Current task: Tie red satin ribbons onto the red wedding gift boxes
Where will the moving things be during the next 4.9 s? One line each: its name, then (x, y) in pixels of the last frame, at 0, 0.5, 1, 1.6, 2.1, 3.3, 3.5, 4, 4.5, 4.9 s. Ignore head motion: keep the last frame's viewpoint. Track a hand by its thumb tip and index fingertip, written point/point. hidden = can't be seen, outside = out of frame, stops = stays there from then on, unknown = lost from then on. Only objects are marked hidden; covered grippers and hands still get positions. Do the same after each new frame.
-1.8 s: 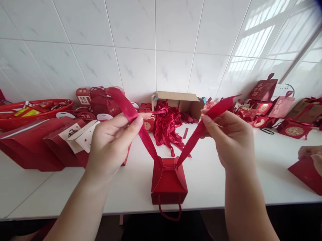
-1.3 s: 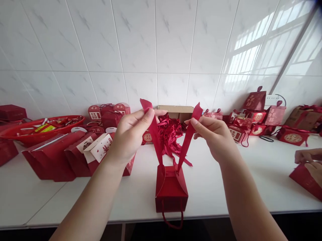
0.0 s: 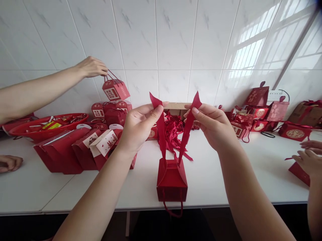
long red satin ribbon: (172, 161) (174, 158) (177, 127) (173, 134) (172, 140) (174, 164) (174, 164) (174, 166) stops
left hand: (164, 106)/(169, 103) (166, 105)/(170, 100) (183, 125)/(171, 94) (172, 134)/(173, 117) (168, 125)/(172, 123) (164, 165)/(161, 160) (166, 166)/(161, 158) (168, 167)/(157, 169) (164, 167)/(153, 171) (164, 165)/(158, 162)
right hand: (193, 109)/(186, 108) (192, 109)/(187, 108) (182, 123)/(177, 125) (179, 130)/(174, 134) (181, 135)/(172, 140) (188, 160)/(188, 170) (182, 164)/(191, 175) (186, 165)/(197, 176) (193, 167)/(202, 178) (200, 162)/(205, 176)

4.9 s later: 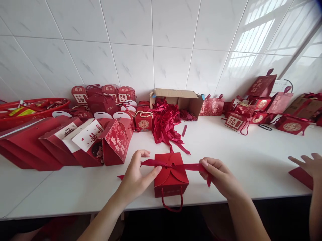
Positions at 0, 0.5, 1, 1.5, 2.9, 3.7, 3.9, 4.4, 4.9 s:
small red gift box with cord handles: (171, 175) (171, 175) (171, 175) (171, 175) (171, 175) (171, 175) (171, 175) (168, 179) (172, 184)
long red satin ribbon: (171, 166) (178, 153) (175, 157) (172, 156) (168, 161) (165, 161) (166, 160) (170, 158) (172, 169)
left hand: (157, 164)/(150, 160) (171, 153)/(165, 142) (159, 159)/(159, 152) (158, 159)/(149, 171) (165, 163)/(164, 165) (159, 163)/(161, 165) (161, 161)/(162, 163) (166, 162)/(167, 159) (168, 165)/(170, 166)
right hand: (201, 161)/(206, 176) (194, 157)/(190, 160) (178, 158)/(175, 163) (174, 159)/(172, 166) (172, 163)/(169, 163) (169, 165)/(167, 167) (169, 162)/(168, 167) (170, 158)/(167, 166) (182, 172)/(178, 171)

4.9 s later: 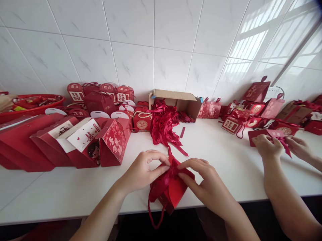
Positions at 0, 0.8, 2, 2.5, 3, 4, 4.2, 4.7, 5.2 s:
long red satin ribbon: (172, 171) (166, 173) (166, 179) (169, 175) (173, 169) (176, 173) (176, 174) (177, 175) (174, 174)
left hand: (168, 166)/(170, 168) (165, 164)/(167, 170) (171, 171)/(168, 172) (174, 166)/(166, 171) (176, 165)/(171, 168) (178, 172)/(173, 170) (178, 172)/(174, 170) (177, 171)/(170, 175) (176, 169)/(171, 170)
right hand: (182, 174)/(178, 172) (182, 174)/(162, 173) (180, 178)/(164, 182) (186, 172)/(167, 178) (183, 166)/(178, 164) (188, 169)/(186, 172) (190, 168)/(188, 172) (190, 170)/(189, 172) (193, 170)/(191, 174)

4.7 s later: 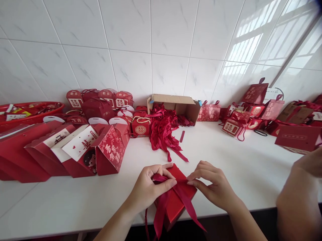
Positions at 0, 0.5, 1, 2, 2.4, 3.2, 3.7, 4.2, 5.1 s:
small red gift box with cord handles: (175, 195) (175, 196) (177, 195) (177, 203) (218, 147) (228, 130) stops
long red satin ribbon: (177, 183) (175, 182) (177, 183) (176, 193) (219, 137) (234, 124) stops
left hand: (177, 181)/(168, 185) (175, 179)/(169, 180) (178, 184)/(175, 185) (152, 187)/(150, 174) (151, 187)/(149, 173) (169, 212)/(175, 209) (169, 213)/(175, 212) (163, 186)/(169, 179) (162, 149)/(164, 150)
right hand: (190, 179)/(188, 182) (193, 179)/(191, 184) (195, 176)/(192, 181) (185, 229)/(181, 164) (200, 177)/(223, 158) (198, 182)/(199, 171) (200, 175)/(197, 168) (185, 131)/(187, 129) (183, 129)/(185, 127)

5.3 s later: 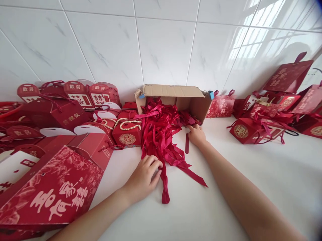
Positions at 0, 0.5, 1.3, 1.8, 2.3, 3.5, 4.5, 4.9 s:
short red ribbon strip: hidden (189, 130) (159, 160) (155, 161) (155, 165) hidden hidden hidden
left hand: (158, 170)/(162, 171) (158, 171)/(163, 172) (157, 168)/(161, 156) (155, 165)/(158, 163) (153, 164)/(153, 169) (149, 161)/(148, 151) (148, 165)/(150, 156) (147, 165)/(147, 153)
right hand: (187, 132)/(189, 128) (188, 131)/(189, 128) (161, 158)/(161, 159) (158, 163)/(158, 167) (156, 164)/(158, 166) (200, 129)/(201, 125) (186, 146)/(188, 142) (184, 144)/(185, 140)

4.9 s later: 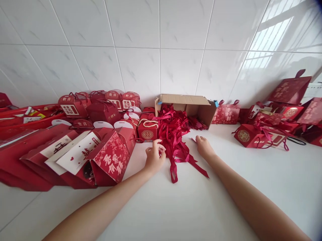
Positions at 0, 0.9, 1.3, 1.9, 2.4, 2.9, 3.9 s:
red floral gift box: (113, 156) (113, 156) (113, 156) (113, 156) (113, 156) (111, 157) (171, 170)
short red ribbon strip: (194, 141) (167, 149) (167, 150) (169, 152) (175, 148) (184, 135) (170, 160)
left hand: (162, 153)/(163, 144) (168, 151)/(165, 158) (169, 153)/(165, 161) (173, 158)/(169, 165) (172, 156)/(173, 161) (110, 159)/(90, 142) (167, 159)/(168, 159)
right hand: (191, 142)/(192, 139) (170, 149)/(171, 150) (171, 149)/(171, 151) (170, 149)/(171, 146) (185, 137)/(186, 137) (184, 136)/(184, 133) (175, 160)/(173, 159)

